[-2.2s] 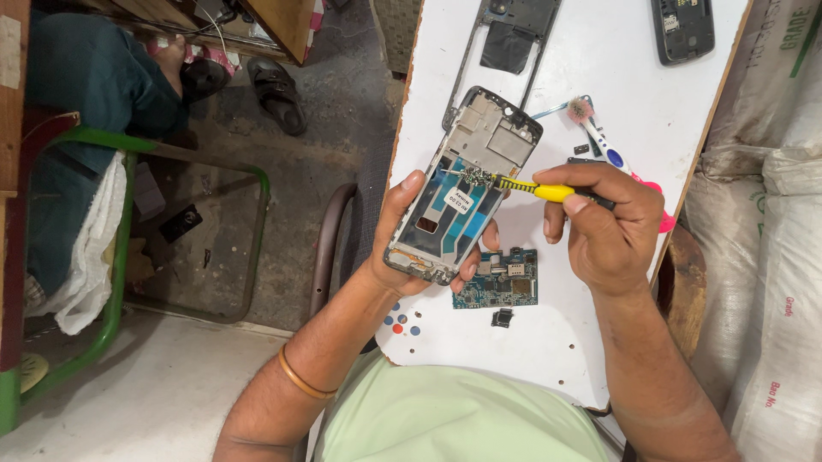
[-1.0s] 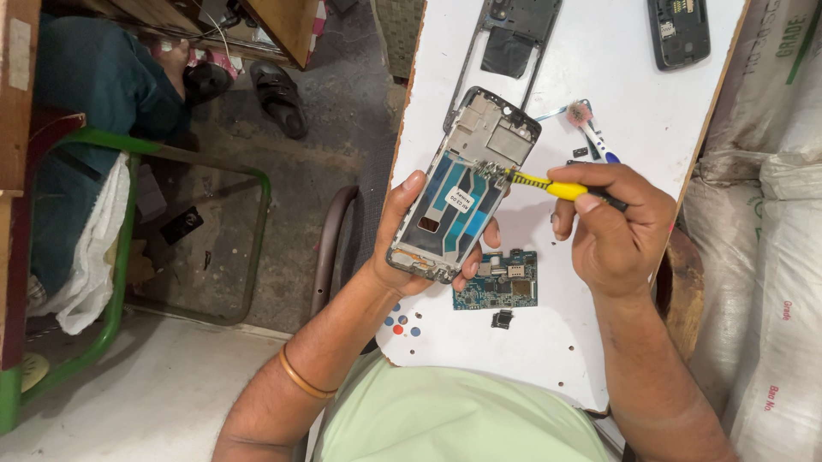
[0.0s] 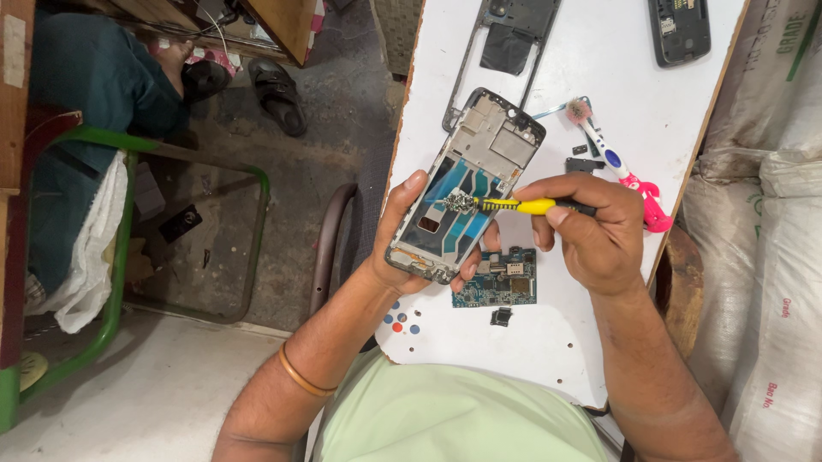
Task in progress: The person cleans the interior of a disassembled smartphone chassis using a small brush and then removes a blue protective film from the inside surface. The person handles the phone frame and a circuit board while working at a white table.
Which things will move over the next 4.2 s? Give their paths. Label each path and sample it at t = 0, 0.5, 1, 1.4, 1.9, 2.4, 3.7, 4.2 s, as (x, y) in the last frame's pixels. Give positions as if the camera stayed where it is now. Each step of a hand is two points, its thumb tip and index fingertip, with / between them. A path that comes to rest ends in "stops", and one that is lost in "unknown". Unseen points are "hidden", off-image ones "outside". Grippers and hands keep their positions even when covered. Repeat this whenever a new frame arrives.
smartphone chassis with blue flex cables: (464, 187) (467, 188) (468, 189) (459, 179) (459, 179) (447, 169) (458, 178) (462, 182)
yellow and black screwdriver: (516, 205) (497, 224) (504, 232) (545, 157) (550, 140) (524, 195) (535, 184) (542, 182)
blue protective film: (448, 213) (451, 214) (453, 215) (445, 204) (445, 203) (435, 194) (442, 204) (447, 207)
left hand: (416, 173)/(496, 194) (417, 172)/(496, 198) (421, 172)/(497, 203) (408, 165)/(494, 185) (403, 167)/(493, 185) (390, 163)/(476, 175) (405, 168)/(492, 184) (411, 171)/(492, 191)
right hand: (558, 213)/(529, 196) (533, 223)/(505, 211) (543, 227)/(515, 217) (583, 184)/(562, 176) (556, 196)/(545, 173) (565, 212)/(546, 187) (579, 197)/(555, 178) (585, 193)/(559, 175)

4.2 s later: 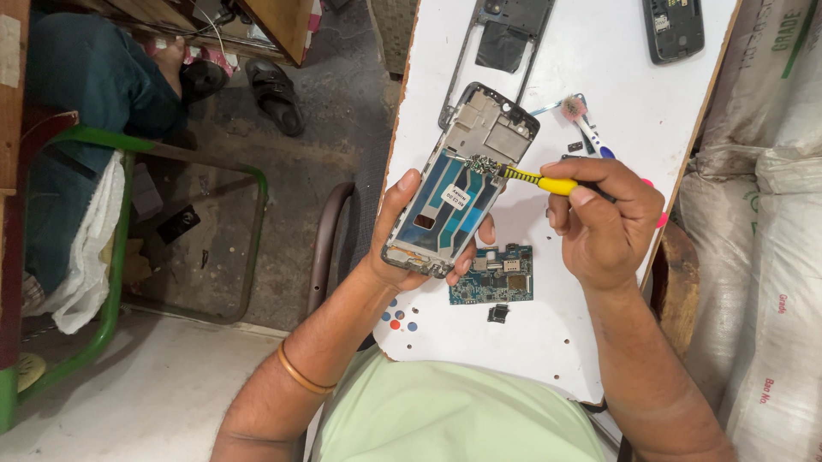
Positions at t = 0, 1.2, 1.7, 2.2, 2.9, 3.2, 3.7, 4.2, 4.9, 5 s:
smartphone chassis with blue flex cables: (460, 181) (456, 165) (457, 171) (456, 173) (465, 182) (469, 185) (470, 184) (475, 184) (484, 190) (484, 190)
yellow and black screwdriver: (539, 181) (537, 174) (542, 176) (533, 181) (526, 183) (520, 186) (501, 197) (507, 205) (531, 238) (525, 241)
blue protective film: (444, 207) (444, 193) (444, 198) (442, 200) (451, 207) (454, 210) (458, 208) (464, 209) (471, 209) (472, 207)
left hand: (409, 170)/(489, 190) (403, 166)/(483, 175) (406, 165)/(484, 180) (404, 168)/(481, 182) (415, 171)/(495, 186) (426, 170)/(501, 191) (429, 169)/(498, 190) (437, 176)/(496, 190) (449, 186)/(499, 206) (449, 189)/(500, 206)
right hand: (582, 192)/(556, 174) (554, 177)/(555, 168) (556, 178)/(557, 170) (551, 182)/(550, 175) (545, 180)/(537, 173) (537, 182)/(532, 175) (510, 196)/(511, 185) (460, 236)/(500, 184) (470, 215)/(496, 152) (466, 216)/(491, 159)

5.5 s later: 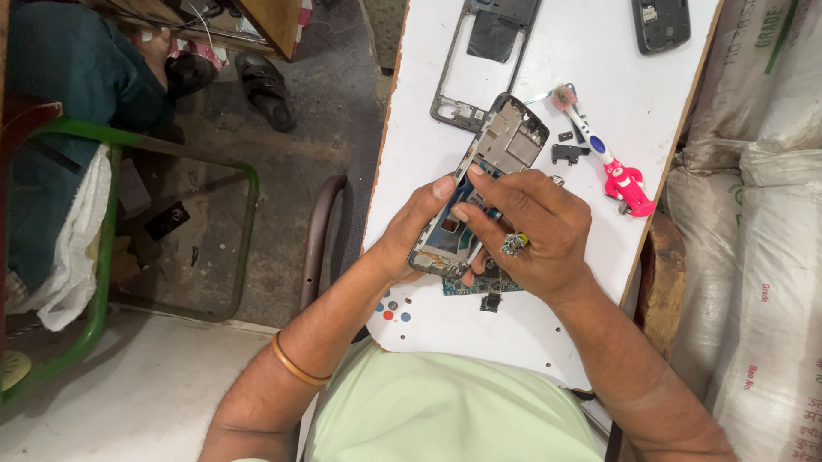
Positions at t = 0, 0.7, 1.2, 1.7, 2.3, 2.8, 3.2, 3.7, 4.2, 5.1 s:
smartphone chassis with blue flex cables: (479, 185) (474, 182) (477, 184) (456, 160) (463, 163) (475, 171) (475, 171) (464, 163) (461, 162) (447, 142)
yellow and black screwdriver: (518, 243) (557, 221) (615, 191) (568, 216) (539, 237) (511, 237) (505, 251) (488, 274) (497, 268) (541, 204)
blue protective film: (467, 203) (479, 204) (506, 184) (450, 185) (452, 188) (465, 196) (461, 203) (450, 193) (449, 193) (447, 167)
left hand: (441, 180)/(490, 210) (431, 163)/(495, 197) (437, 161)/(508, 184) (408, 150)/(485, 178) (415, 160)/(486, 188) (430, 178)/(489, 163) (438, 180)/(487, 175) (418, 164)/(478, 182) (414, 167)/(475, 179) (401, 146)/(458, 138)
right hand: (461, 210)/(474, 173) (502, 200)/(520, 195) (566, 156)/(591, 156) (518, 209)/(534, 167) (472, 212)/(486, 173) (449, 224)/(476, 157) (454, 221)/(465, 177) (447, 236)/(442, 217) (439, 244)/(444, 220) (482, 192)/(500, 153)

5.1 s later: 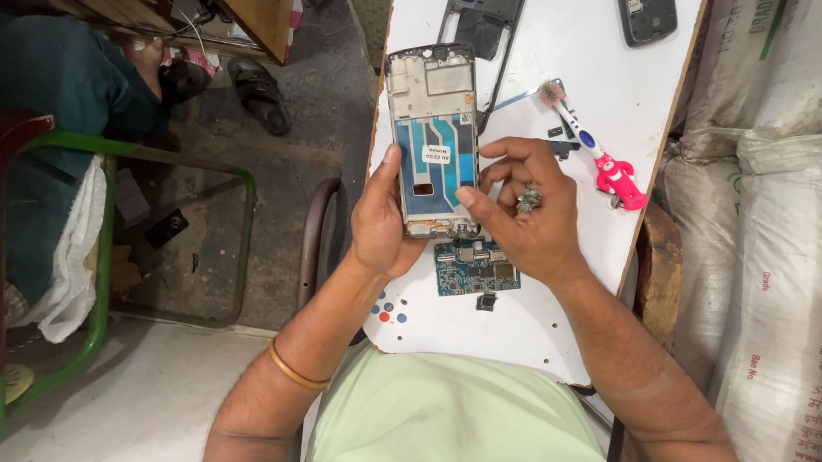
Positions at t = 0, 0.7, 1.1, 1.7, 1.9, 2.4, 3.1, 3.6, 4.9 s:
smartphone chassis with blue flex cables: (433, 141) (443, 142) (444, 142) (432, 129) (433, 122) (436, 126) (456, 106) (457, 102) (457, 121)
yellow and black screwdriver: (528, 200) (543, 192) (550, 187) (541, 185) (549, 180) (554, 178) (558, 184) (556, 191) (552, 182)
blue protective film: (434, 167) (447, 165) (448, 165) (442, 152) (448, 147) (451, 143) (468, 132) (466, 129) (466, 148)
left hand: (387, 147)/(444, 137) (451, 184)/(449, 152) (449, 183)/(447, 150) (417, 168)/(436, 143) (420, 168)/(437, 142) (444, 178)/(435, 140) (437, 174)/(410, 122) (451, 160)/(425, 108) (445, 174)/(440, 159)
right hand: (469, 190)/(485, 151) (486, 179)/(497, 134) (496, 169)/(497, 133) (483, 185)/(490, 133) (487, 182)/(492, 126) (493, 178)/(496, 130) (495, 173)/(509, 133) (494, 181)/(511, 140) (513, 160)/(499, 135)

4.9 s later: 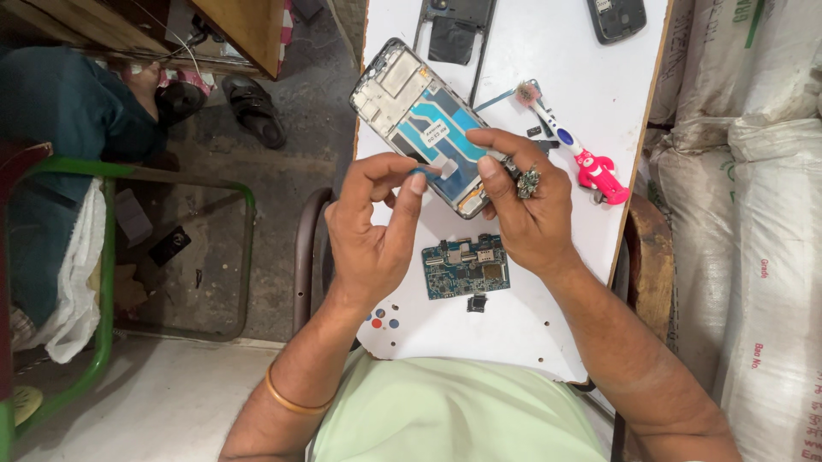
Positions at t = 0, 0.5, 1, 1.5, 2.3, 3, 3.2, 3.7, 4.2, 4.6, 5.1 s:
smartphone chassis with blue flex cables: (430, 128) (428, 135) (422, 142) (421, 148) (417, 151) (418, 143) (420, 141) (417, 138) (403, 131) (402, 136) (415, 150)
yellow and black screwdriver: (527, 184) (521, 195) (514, 199) (504, 211) (504, 210) (512, 203) (514, 203) (518, 200) (523, 193) (514, 194) (509, 196)
blue protective film: (438, 154) (430, 160) (397, 149) (396, 170) (361, 143) (414, 181) (420, 177) (422, 167) (415, 159) (414, 164) (422, 174)
left hand: (419, 180)/(413, 166) (387, 172)/(400, 163) (414, 178)/(367, 116) (420, 176)/(368, 120) (387, 159)/(303, 102) (416, 200)/(362, 168) (408, 207)/(379, 175) (375, 181)/(345, 133) (363, 169)/(355, 124) (368, 172)/(353, 125) (409, 184)/(372, 120)
right hand: (486, 163)/(473, 139) (482, 169)/(468, 141) (470, 177)/(463, 144) (461, 186)/(454, 150) (460, 187)/(449, 154) (467, 183)/(466, 143) (468, 183)/(467, 144) (478, 178)/(478, 125) (486, 177)/(473, 131) (465, 192)/(462, 143) (452, 204)/(464, 141)

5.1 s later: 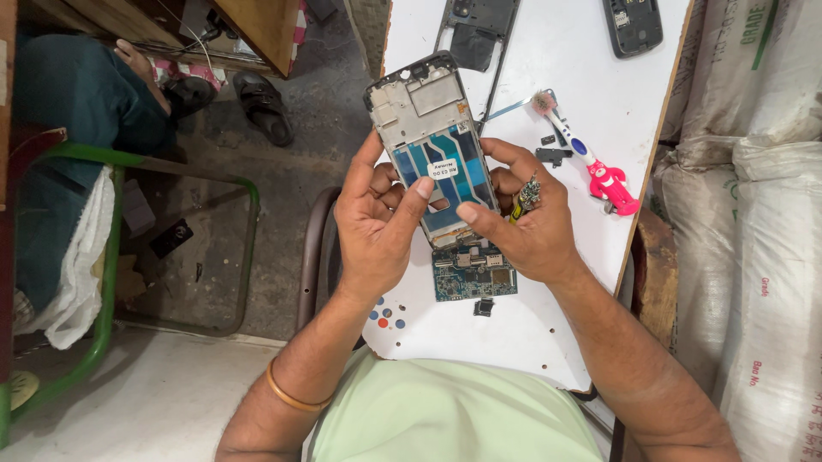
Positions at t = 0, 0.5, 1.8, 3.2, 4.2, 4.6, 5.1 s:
smartphone chassis with blue flex cables: (432, 151) (431, 164) (467, 178) (428, 142) (443, 148) stops
yellow and black screwdriver: (523, 201) (508, 210) (525, 196) (516, 192) (513, 200) (521, 200) (522, 201)
blue protective film: (437, 176) (433, 189) (460, 201) (431, 167) (442, 170) stops
left hand: (424, 185)/(390, 120) (406, 170)/(392, 121) (425, 177)/(444, 164) (418, 209)/(408, 165) (424, 214)/(406, 163) (419, 208)/(404, 159) (425, 216)/(407, 161)
right hand: (465, 206)/(479, 145) (454, 225)/(461, 155) (468, 195)/(475, 160) (477, 208)/(462, 154) (462, 215)/(479, 131) (472, 200)/(481, 133) (463, 211)/(483, 126)

